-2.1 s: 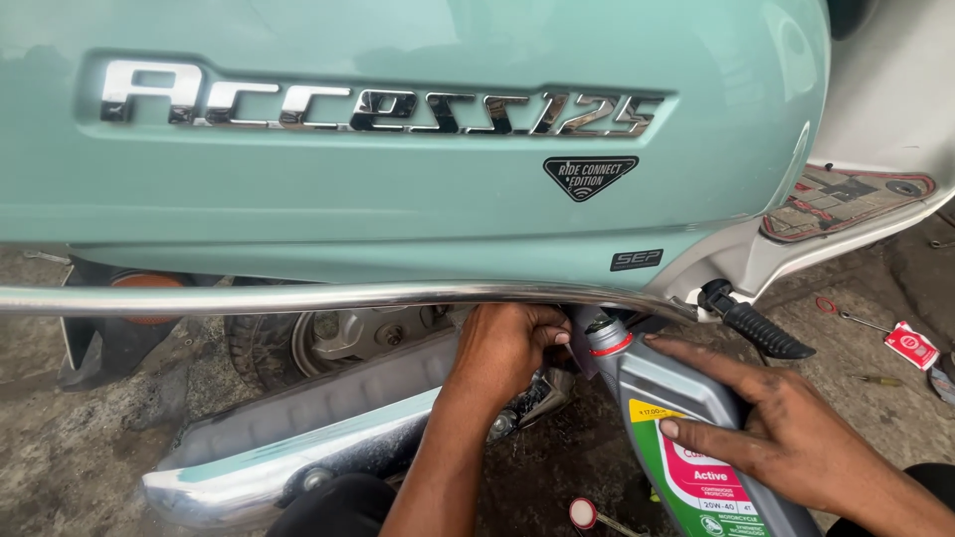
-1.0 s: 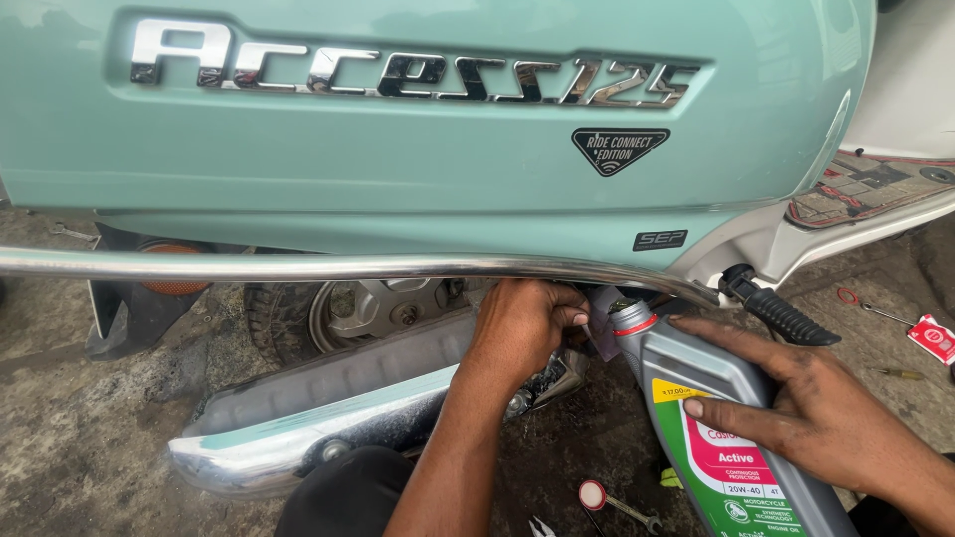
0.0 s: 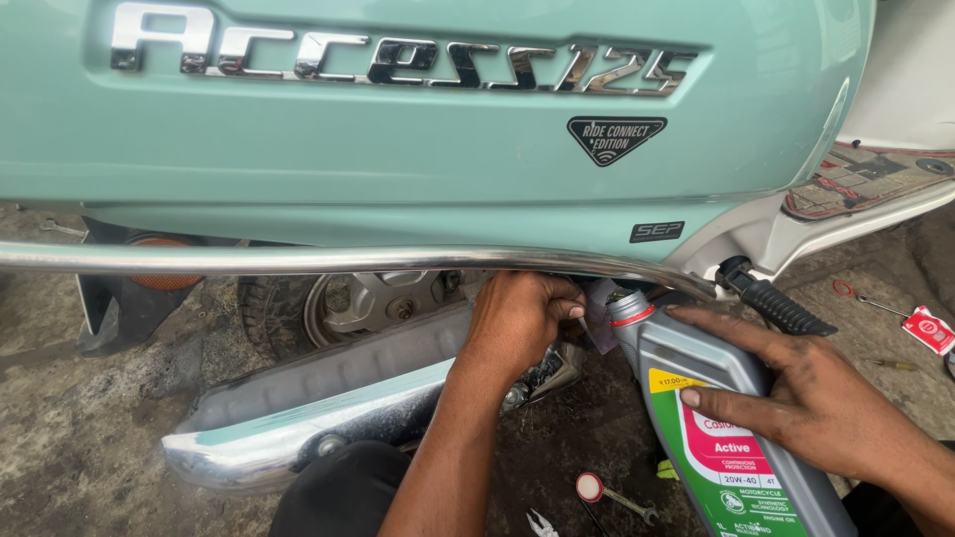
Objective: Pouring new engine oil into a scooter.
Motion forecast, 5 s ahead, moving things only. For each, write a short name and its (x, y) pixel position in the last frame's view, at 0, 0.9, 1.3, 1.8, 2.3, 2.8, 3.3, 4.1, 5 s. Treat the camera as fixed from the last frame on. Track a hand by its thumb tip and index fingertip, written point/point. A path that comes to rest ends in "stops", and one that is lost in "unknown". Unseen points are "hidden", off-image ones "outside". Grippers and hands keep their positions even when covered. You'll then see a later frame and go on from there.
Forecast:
grey Castrol engine oil bottle: (716, 428) (727, 412) (722, 419) (723, 427) stops
right hand: (681, 402)/(680, 325) (694, 401)/(669, 301) (687, 407)/(664, 308) (683, 411)/(663, 313) (680, 411)/(670, 321) stops

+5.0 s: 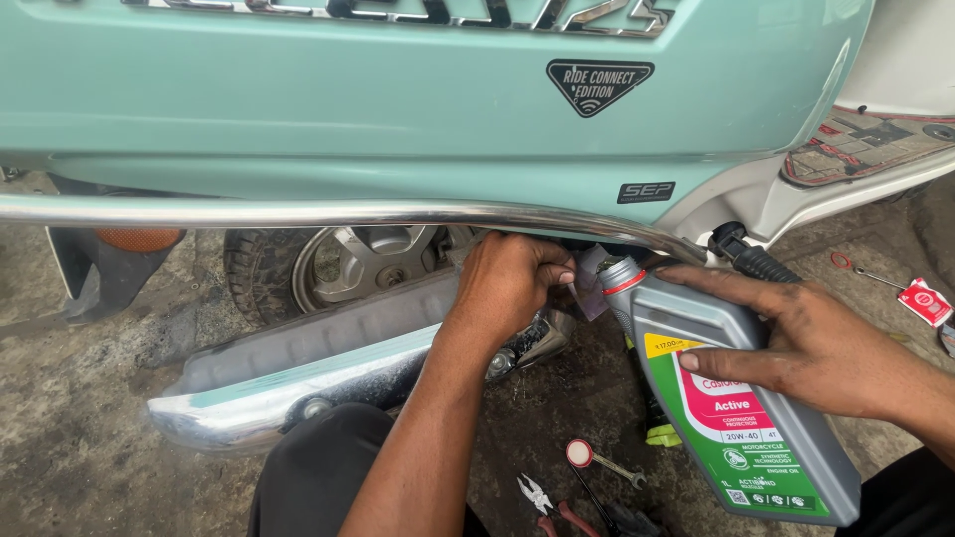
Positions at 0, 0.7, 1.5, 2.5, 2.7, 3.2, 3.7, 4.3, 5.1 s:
grey Castrol engine oil bottle: (719, 392) (720, 387) (733, 390) (740, 391) (737, 390) (738, 389) (725, 389) (727, 388) (735, 389)

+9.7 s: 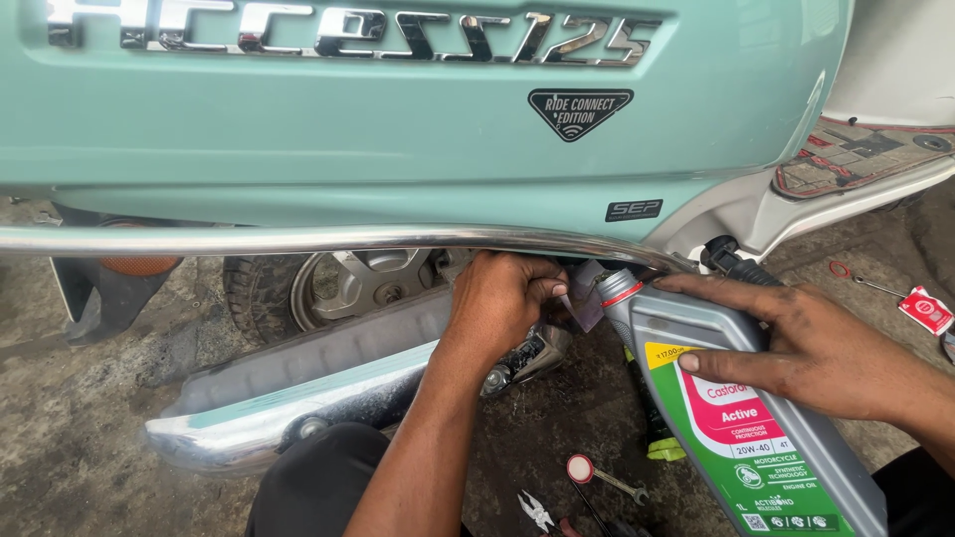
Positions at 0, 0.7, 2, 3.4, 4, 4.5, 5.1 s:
grey Castrol engine oil bottle: (728, 403) (727, 400) (729, 402) (699, 389) (717, 371) (715, 387) (729, 397)
right hand: (676, 370)/(670, 293) (676, 366)/(673, 292) (678, 366)/(668, 292) (671, 378)/(680, 265) (684, 371)/(658, 267) (682, 376)/(645, 280) (678, 373)/(646, 285)

